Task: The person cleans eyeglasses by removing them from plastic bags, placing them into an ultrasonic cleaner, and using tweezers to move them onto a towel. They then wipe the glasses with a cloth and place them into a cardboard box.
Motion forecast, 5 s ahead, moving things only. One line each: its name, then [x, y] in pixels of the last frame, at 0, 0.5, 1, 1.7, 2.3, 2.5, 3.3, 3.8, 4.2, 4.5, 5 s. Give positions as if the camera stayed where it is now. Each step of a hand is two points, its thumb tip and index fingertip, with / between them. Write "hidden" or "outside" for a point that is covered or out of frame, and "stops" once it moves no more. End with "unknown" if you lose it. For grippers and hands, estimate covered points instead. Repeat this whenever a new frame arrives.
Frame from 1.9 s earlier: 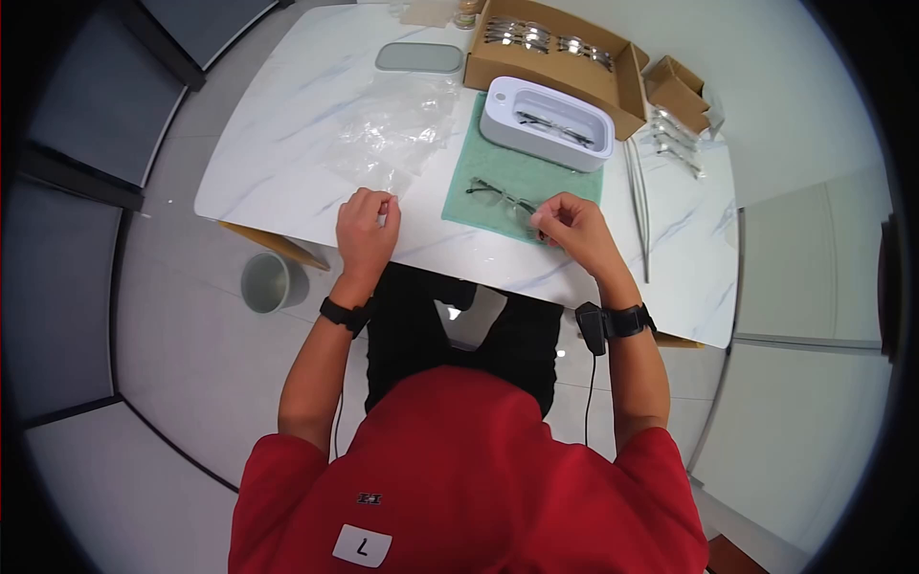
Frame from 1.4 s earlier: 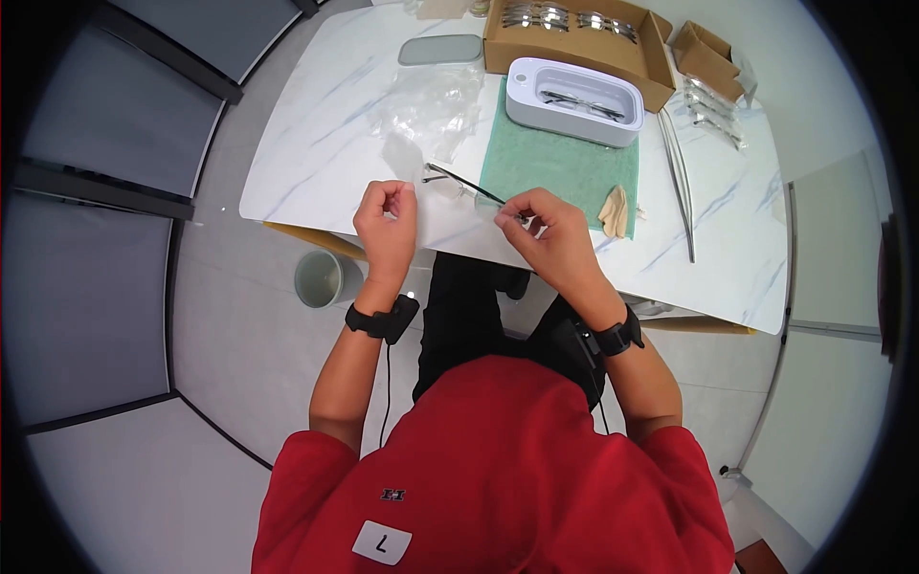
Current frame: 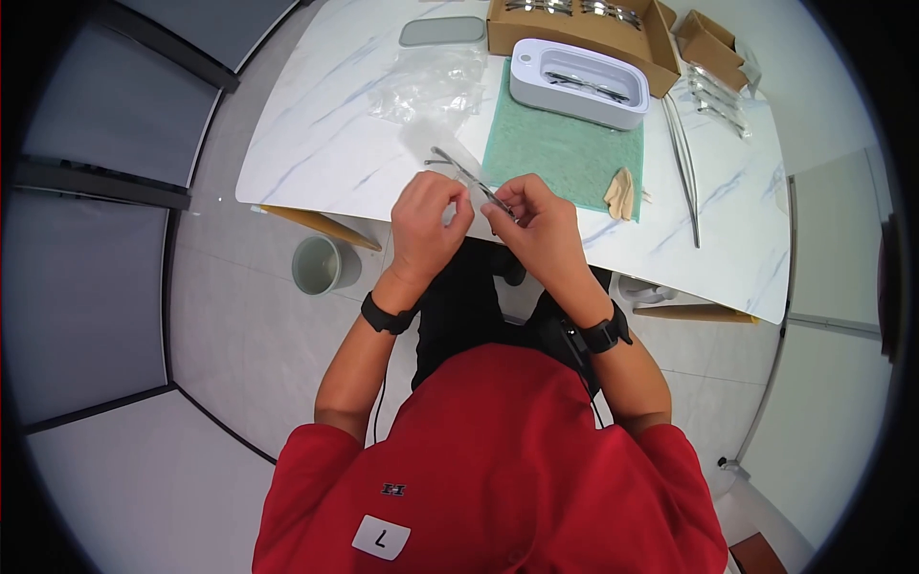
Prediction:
thin dark-framed eyeglasses: [471, 181] [479, 178] [506, 200] [615, 184] [682, 175] [730, 137] [720, 129] [711, 127] [714, 127] stops
small clear plastic bag: [439, 158] [465, 175] [500, 203] [620, 191] [684, 181] [730, 140] [720, 131] [713, 129] [715, 128] stops
left hand: [462, 192]/[458, 192] [492, 207]/[489, 208] [554, 227]/[558, 222] [591, 158]/[581, 136] [622, 175]/[615, 139] [553, 185]/[557, 155] [524, 202]/[532, 183] [522, 205]/[533, 187] [524, 205]/[531, 191] [525, 202]/[528, 186] [522, 199]/[521, 187]
right hand: [488, 210]/[502, 198] [507, 217]/[522, 199] [539, 203]/[552, 199] [667, 203]/[668, 205] [729, 192]/[728, 184] [766, 156]/[762, 152] [745, 142]/[752, 132] [739, 139]/[737, 125] [742, 136]/[738, 129] [730, 130]/[732, 118] [685, 177]/[694, 159]

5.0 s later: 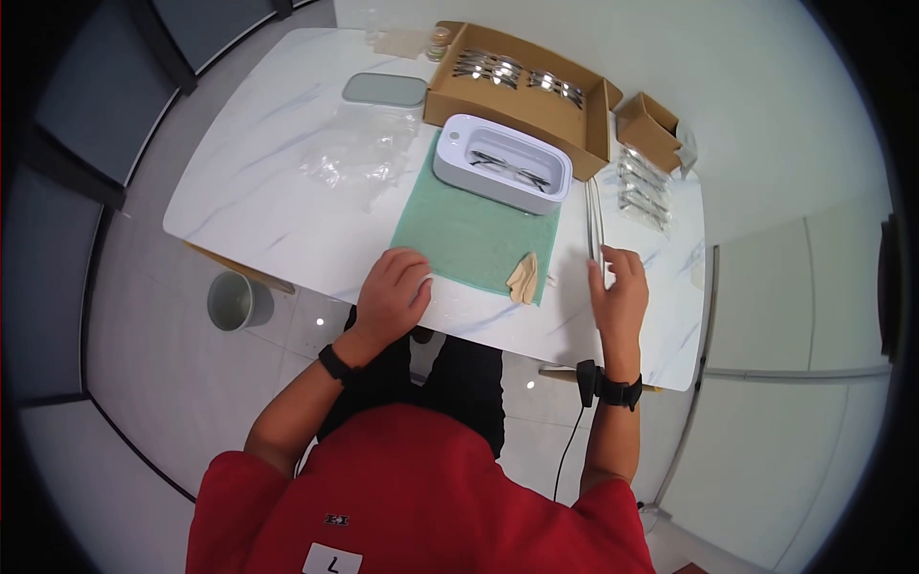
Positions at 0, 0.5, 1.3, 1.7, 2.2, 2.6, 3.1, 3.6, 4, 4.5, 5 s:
long metal tweezers: [595, 237] [596, 243] [606, 208] [580, 190] [573, 176] [566, 119] [572, 173] [564, 175] [561, 175] [582, 182] [566, 222]
thin dark-framed eyeglasses: [510, 171] [510, 171] [510, 171] [510, 171] [510, 171] [510, 171] [510, 171] [510, 171] [506, 160] [519, 157] [484, 186]
left hand: [425, 281]/[425, 270] [423, 284]/[422, 276] [425, 285]/[423, 282] stops
right hand: [592, 266]/[605, 249] [593, 265]/[609, 254] [653, 252]/[652, 228] [631, 215]/[622, 191] [623, 201]/[617, 178] [616, 154]/[616, 138] [627, 203]/[626, 184] [617, 199]/[618, 181] [606, 193]/[606, 179] [640, 215]/[638, 199] [630, 265]/[627, 244]

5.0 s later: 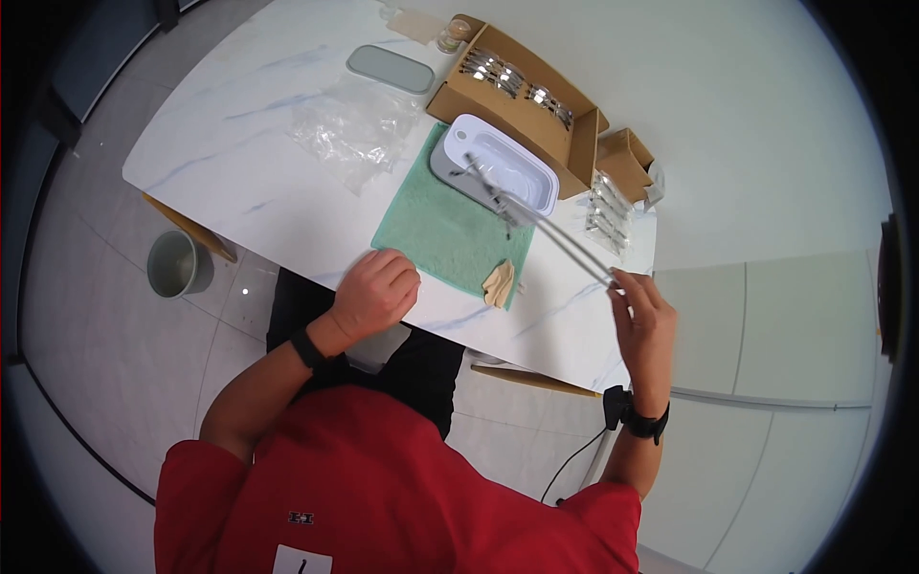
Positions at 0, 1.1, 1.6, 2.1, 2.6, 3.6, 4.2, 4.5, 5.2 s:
long metal tweezers: [567, 245] [601, 155] [590, 150] [582, 151] [574, 160] [556, 161] stops
thin dark-framed eyeglasses: [490, 194] [453, 221] stops
right hand: [614, 291]/[617, 274] [633, 204]/[640, 191] [615, 190]/[622, 182] [606, 191]/[612, 184] [596, 196]/[603, 190] [574, 201]/[582, 195] [578, 206]/[587, 198] stops

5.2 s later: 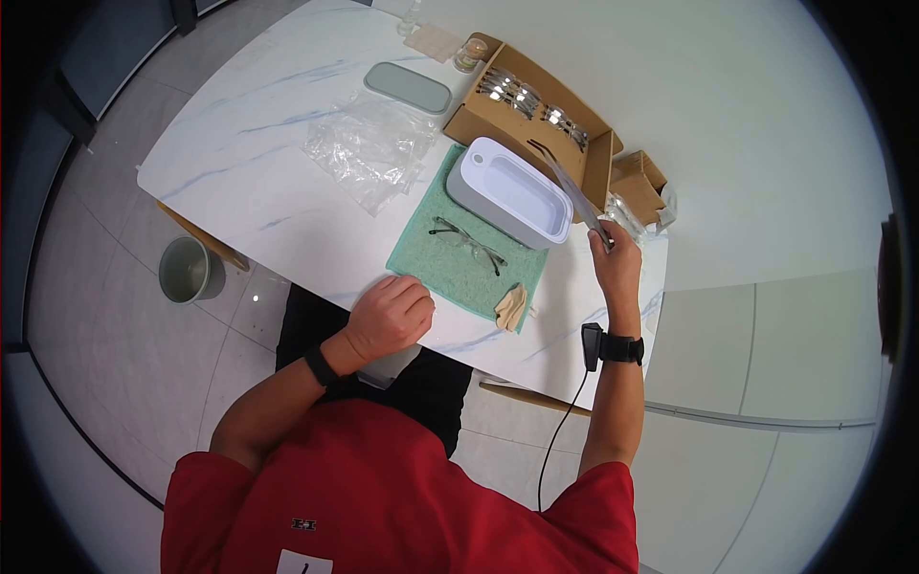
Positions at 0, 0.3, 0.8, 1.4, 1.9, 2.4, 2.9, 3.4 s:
right hand: [593, 231]/[602, 223] [595, 234]/[603, 226] [596, 238]/[604, 231] [593, 242]/[601, 235] [591, 242]/[599, 236] [585, 245]/[593, 238] [580, 247]/[588, 240] [573, 250]/[582, 242]

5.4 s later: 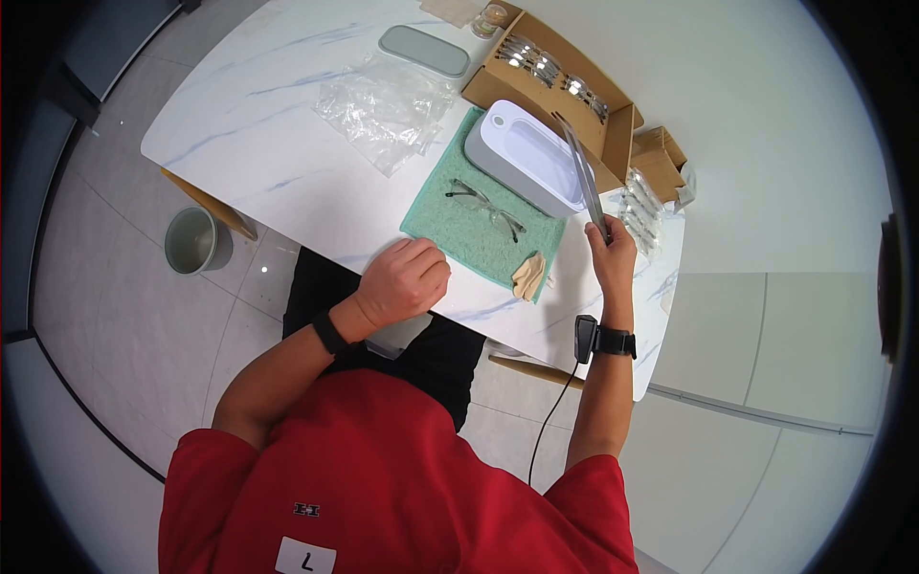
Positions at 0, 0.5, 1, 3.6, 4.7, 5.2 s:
long metal tweezers: [586, 177] [585, 177] [586, 178] [586, 197] [588, 202] [586, 205]
right hand: [589, 224]/[598, 218] [589, 224]/[597, 218] [589, 226]/[597, 219] [586, 247]/[593, 241] [581, 253]/[583, 248] [579, 256]/[581, 251]

